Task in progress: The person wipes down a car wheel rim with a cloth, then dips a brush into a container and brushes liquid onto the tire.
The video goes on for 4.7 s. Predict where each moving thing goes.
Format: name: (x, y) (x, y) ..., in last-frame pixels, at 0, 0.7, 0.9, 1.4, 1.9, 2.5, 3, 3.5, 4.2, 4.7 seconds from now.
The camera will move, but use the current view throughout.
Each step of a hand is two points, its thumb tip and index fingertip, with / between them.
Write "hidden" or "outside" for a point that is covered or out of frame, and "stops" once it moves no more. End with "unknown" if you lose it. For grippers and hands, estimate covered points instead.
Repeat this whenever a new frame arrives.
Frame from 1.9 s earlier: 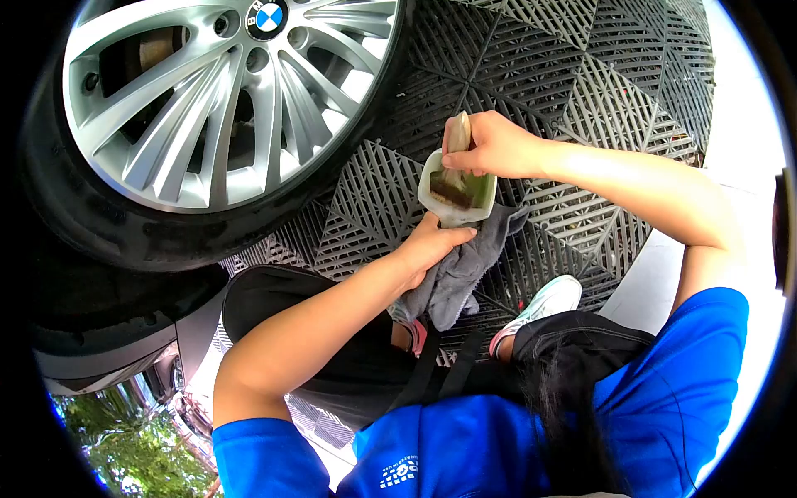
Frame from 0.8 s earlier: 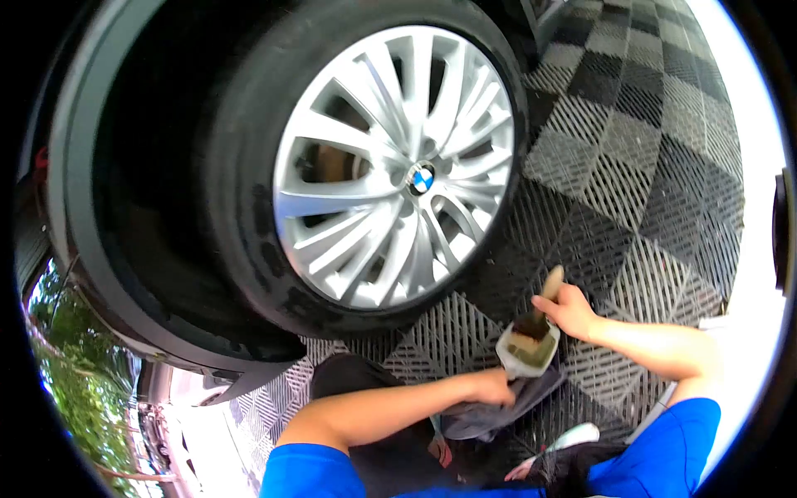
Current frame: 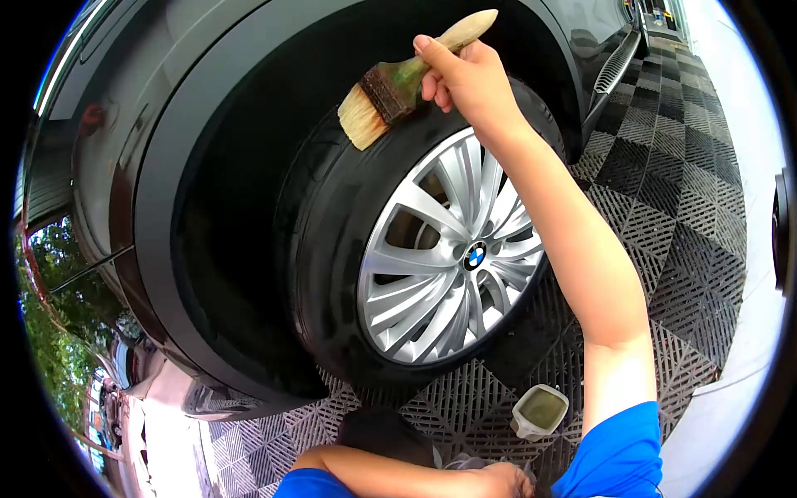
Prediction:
wooden-handled paint brush: (402, 82) (554, 79) (568, 108) (578, 219) (559, 282) (526, 333) (482, 376) (426, 397) (420, 400) (338, 403)
gray cloth: (471, 463) (513, 434) (517, 427) (526, 426) (501, 454) (447, 489) outside outside outside outside
left hand: outside/(516, 495) (489, 401)/(495, 388) (446, 324)/(446, 311) (484, 443)/(491, 422) outside/(512, 479) outside outside outside outside outside
right hand: (422, 40)/(424, 70) (565, 64)/(566, 84) (582, 97)/(581, 113) (590, 218)/(584, 223) (571, 284)/(567, 288) (535, 335)/(530, 338) (491, 377)/(489, 379) (446, 401)/(438, 400) (425, 412)/(417, 406) (344, 402)/(329, 394)

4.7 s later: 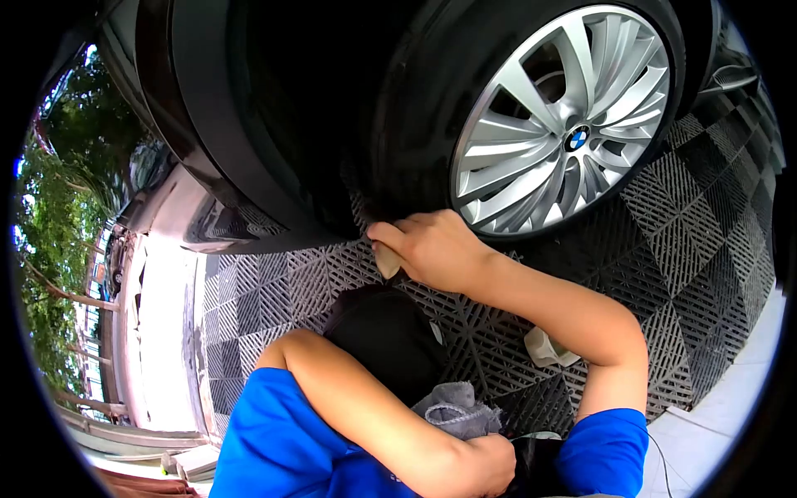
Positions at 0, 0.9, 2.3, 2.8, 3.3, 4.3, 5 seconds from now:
wooden-handled paint brush: (387, 249) (332, 92) (704, 24) (661, 180) (676, 51) (646, 187) (679, 153)
gray cloth: (456, 412) (466, 389) (483, 379) (484, 372) (498, 374) (535, 385) (533, 388)
left hand: (480, 484)/(473, 477) (482, 457)/(475, 447) (474, 447)/(461, 435) (478, 442)/(460, 433) (496, 437)/(485, 425) (531, 449)/(528, 433) (534, 439)/(542, 430)
right hand: (395, 249)/(380, 233) (378, 76)/(384, 69) (719, 36)/(711, 32) (674, 178)/(670, 182) (666, 81)/(674, 75) (661, 185)/(658, 189) (689, 154)/(685, 155)

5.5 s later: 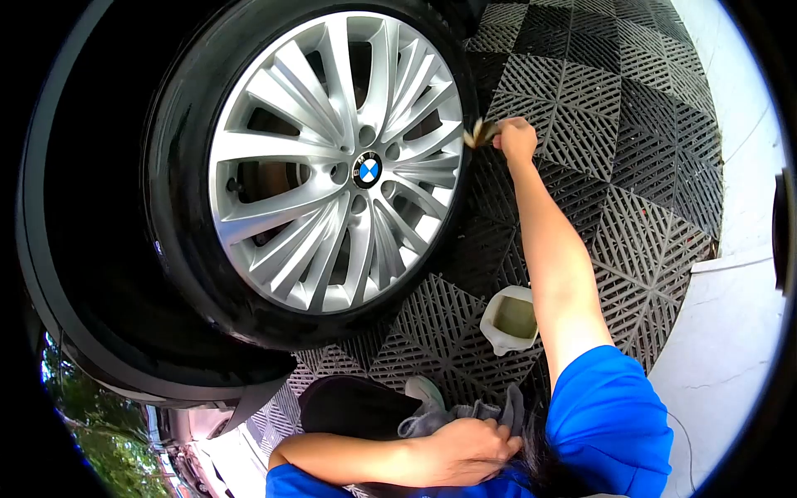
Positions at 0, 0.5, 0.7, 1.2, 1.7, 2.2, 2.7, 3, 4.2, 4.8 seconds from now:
wooden-handled paint brush: (491, 129) (487, 148) (479, 137) (469, 164) (490, 137) (476, 165) (467, 216) (418, 288) (261, 294) (472, 63)
gray cloth: (463, 415) (456, 415) (450, 417) (451, 424) (447, 430) (441, 429) (442, 432) stops
left hand: (495, 458)/(500, 444) (491, 457)/(494, 444) (492, 461)/(496, 447) (493, 467)/(492, 456) (490, 475)/(491, 464) (486, 476)/(485, 466) (485, 484)/(484, 468) (491, 484)/(489, 469) (491, 488)/(486, 475) (485, 483)/(471, 474)
right hand: (500, 109)/(499, 110) (495, 143)/(494, 144) (491, 128)/(491, 130) (476, 156)/(478, 160) (499, 141)/(498, 145) (485, 166)/(485, 168) (478, 211)/(472, 215) (432, 278)/(427, 283) (289, 284)/(286, 287) (496, 61)/(491, 64)

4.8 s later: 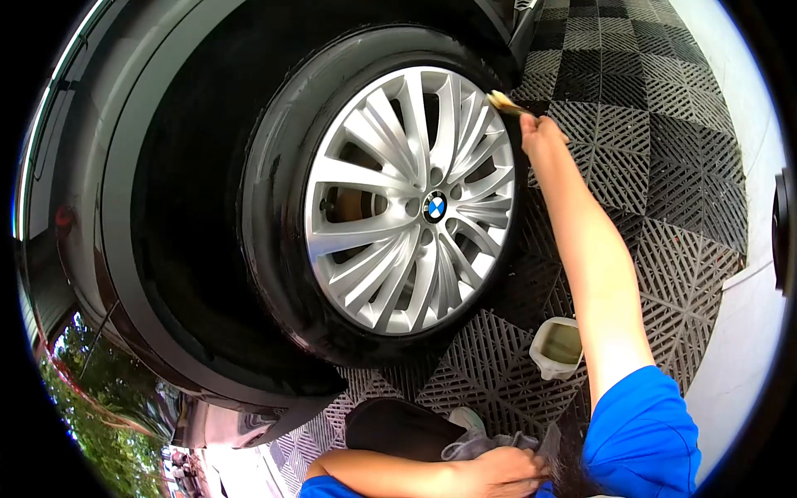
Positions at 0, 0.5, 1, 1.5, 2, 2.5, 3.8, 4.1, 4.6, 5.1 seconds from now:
wooden-handled paint brush: (519, 112) (329, 303) (442, 344) (479, 312) (309, 293) (465, 337) (395, 358) (412, 364) (301, 275) (295, 325)
gray cloth: (496, 444) (495, 447) (497, 450) (494, 458) (493, 456) (493, 459) (510, 433) (511, 422) (509, 428) (496, 443)
left hand: (529, 490)/(516, 484) (539, 489)/(538, 482) (539, 494)/(536, 486) outside/(530, 491) outside/(532, 491) outside/(535, 493) (560, 482)/(557, 474) (558, 480)/(567, 467) (549, 483)/(557, 472) (537, 485)/(536, 480)
right hand: (539, 110)/(535, 113) (378, 331)/(358, 324) (477, 355)/(462, 352) (500, 323)/(492, 321) (356, 327)/(345, 321) (481, 360)/(470, 357) (431, 365)/(416, 367) (446, 368)/(430, 370) (347, 291)/(335, 285) (334, 335)/(321, 332)

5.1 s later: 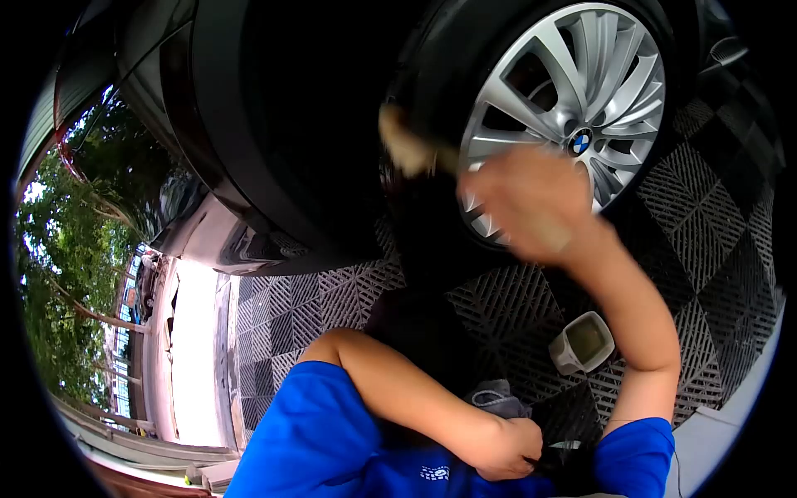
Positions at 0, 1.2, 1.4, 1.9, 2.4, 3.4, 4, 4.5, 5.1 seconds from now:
wooden-handled paint brush: (446, 159) (556, 54) (466, 205) (691, 44) (661, 184) (520, 287) (528, 271) (603, 335) (563, 322)
cut-open white plastic jug: (582, 344) (582, 344) (582, 344) (582, 344) (582, 344) (582, 344) (582, 344) (582, 344) (532, 336)
gray cloth: (498, 401) (508, 394) (513, 391) (495, 380) (515, 386) (500, 419) (502, 417) (519, 396) (408, 461)
left hand: (508, 465)/(506, 458) (528, 465)/(522, 459) (525, 460)/(511, 451) (503, 415)/(497, 423) (513, 431)/(509, 438) (507, 488)/(511, 486) (514, 488)/(511, 482) (527, 444)/(532, 437) outside
right hand: (489, 201)/(481, 187) (567, 120)/(566, 105) (488, 235)/(483, 223) (706, 56)/(700, 51) (673, 194)/(665, 195) (536, 298)/(525, 296) (553, 273)/(543, 278) (602, 351)/(601, 322) (565, 325)/(568, 313)

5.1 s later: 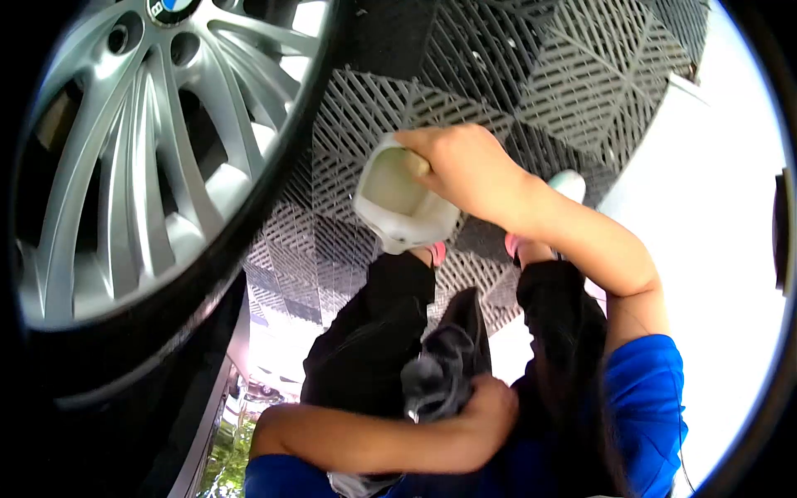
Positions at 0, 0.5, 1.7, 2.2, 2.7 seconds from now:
wooden-handled paint brush: (417, 164) hidden (271, 497) (200, 443) (158, 408)
cut-open white plastic jug: (405, 197) outside (287, 497) (210, 444) (168, 410)
gray cloth: (442, 371) outside hidden (303, 449) hidden
left hand: (488, 412)/(487, 405) (480, 465)/(475, 445) (409, 478)/(416, 473) (305, 454)/(314, 451) (260, 427)/(269, 426)

